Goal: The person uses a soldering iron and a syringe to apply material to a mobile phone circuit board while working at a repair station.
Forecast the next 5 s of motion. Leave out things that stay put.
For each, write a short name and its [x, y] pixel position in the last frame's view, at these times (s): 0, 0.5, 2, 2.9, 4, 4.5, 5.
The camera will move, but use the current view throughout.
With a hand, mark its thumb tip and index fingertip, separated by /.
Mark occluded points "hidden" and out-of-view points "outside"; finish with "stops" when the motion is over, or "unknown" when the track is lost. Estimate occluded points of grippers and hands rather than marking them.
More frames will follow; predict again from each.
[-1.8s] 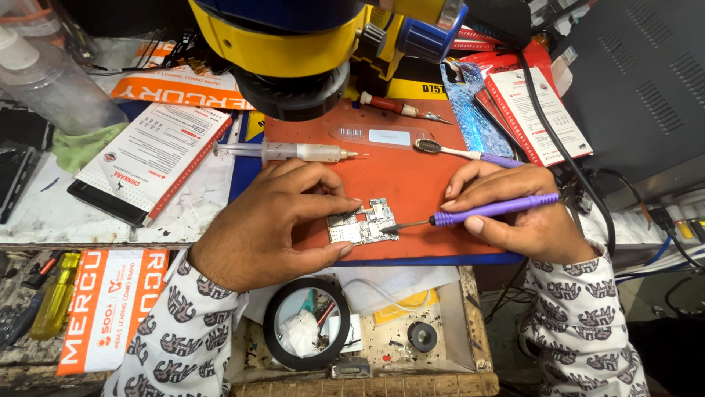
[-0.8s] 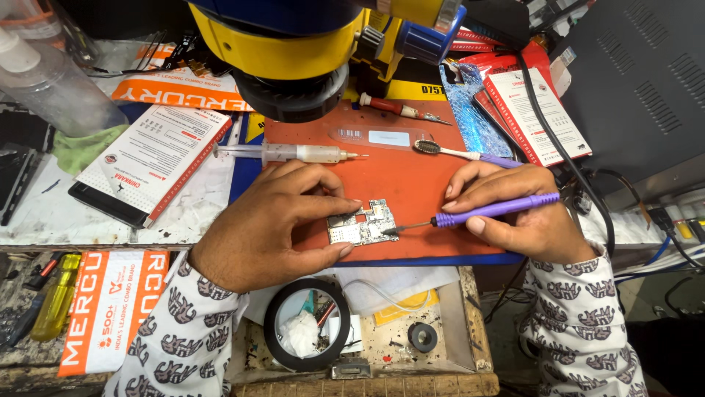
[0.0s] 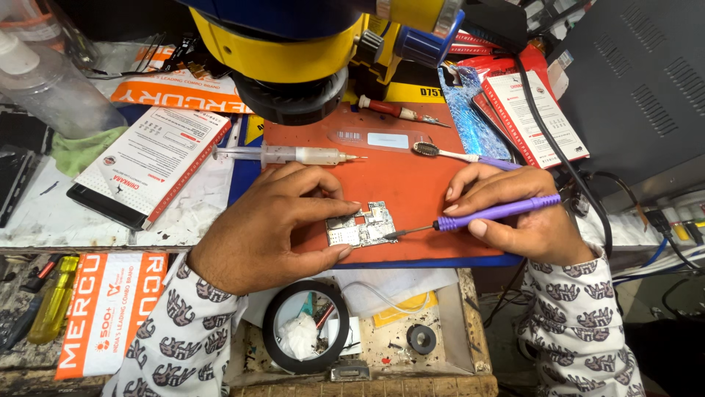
purple-handled metal-tipped tool: [476, 217] [477, 215] [501, 210] [432, 270] [451, 278] [463, 256] [455, 256]
phone circuit board: [362, 226] [363, 226] [365, 229] [306, 223] [364, 229] [358, 215] [361, 214]
left hand: [345, 256]/[350, 211] [344, 255]/[350, 212] [333, 262]/[346, 216] [276, 212]/[298, 201] [357, 270]/[345, 209] [360, 260]/[337, 199] [359, 255]/[335, 199]
right hand: [472, 232]/[455, 213] [473, 230]/[456, 212] [495, 218]/[476, 199] [441, 270]/[426, 246] [433, 272]/[436, 247] [445, 249]/[447, 231] [436, 250]/[438, 231]

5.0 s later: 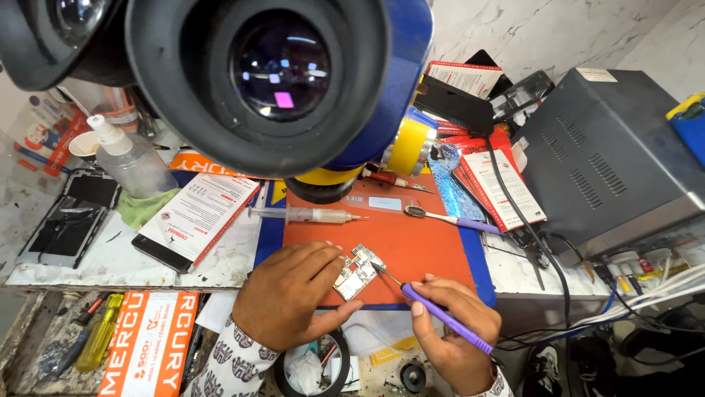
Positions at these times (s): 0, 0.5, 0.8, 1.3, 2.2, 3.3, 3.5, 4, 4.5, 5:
left hand: [356, 305]/[339, 260] [355, 305]/[339, 262] [356, 305]/[340, 261] [357, 303]/[341, 262] [355, 304]/[339, 263] [349, 311]/[335, 268] [350, 311]/[335, 272] [351, 306]/[337, 264] [351, 297]/[337, 286] [346, 311]/[354, 238]

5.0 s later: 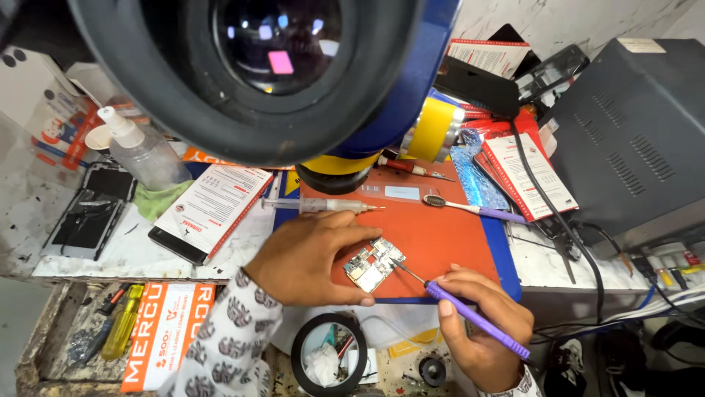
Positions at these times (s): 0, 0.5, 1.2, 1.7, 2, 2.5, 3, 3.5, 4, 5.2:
purple-handled metal-tipped tool: [457, 305] [463, 307] [465, 305] [474, 300] [475, 298] [477, 300] [476, 302] [478, 300] [478, 299] [471, 310]
phone circuit board: [373, 264] [382, 258] [384, 246] [387, 264] stops
clear plastic syringe: [322, 205] [322, 205] [322, 205] [322, 205] [328, 206] [324, 196] [324, 202] [334, 209] [341, 209] [347, 213]
left hand: [365, 306]/[373, 230] [380, 298]/[389, 227] [383, 288]/[387, 217] [401, 286]/[368, 232] [339, 208]/[317, 188] [333, 199]/[309, 178] [328, 203]/[288, 158] [338, 201]/[296, 156] [340, 197]/[308, 155] [345, 203]/[306, 157]
right hand: [442, 297]/[446, 282] [454, 304]/[452, 282] [454, 300]/[454, 279] [465, 292]/[465, 273] [467, 290]/[468, 269] [469, 293]/[470, 274] [469, 293]/[468, 273] [472, 293]/[470, 273] [473, 291]/[470, 272] [462, 298]/[458, 285]

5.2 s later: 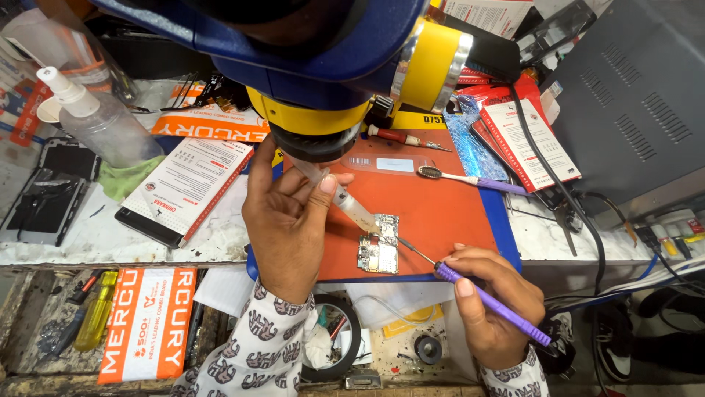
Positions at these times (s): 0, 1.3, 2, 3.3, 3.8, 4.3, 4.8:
clear plastic syringe: [333, 191] [332, 192] [337, 190] [267, 184] [263, 172] [256, 151] [256, 151]
left hand: [330, 179]/[283, 129] [330, 180]/[282, 130] [333, 179]/[284, 127] [270, 180]/[179, 153] [319, 187]/[304, 151] [388, 273]/[382, 186] [387, 284]/[386, 193]

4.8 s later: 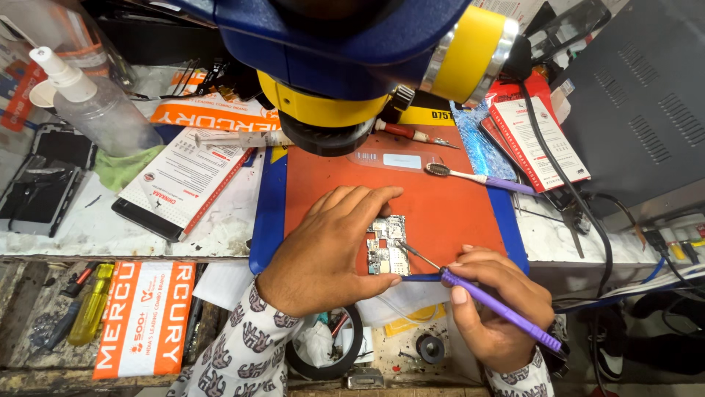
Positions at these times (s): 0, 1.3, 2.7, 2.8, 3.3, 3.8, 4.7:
left hand: [395, 282]/[397, 189] [395, 281]/[386, 211] [382, 276]/[398, 204] stops
right hand: [456, 283]/[458, 266] [474, 277]/[470, 262] [456, 286]/[456, 267] stops

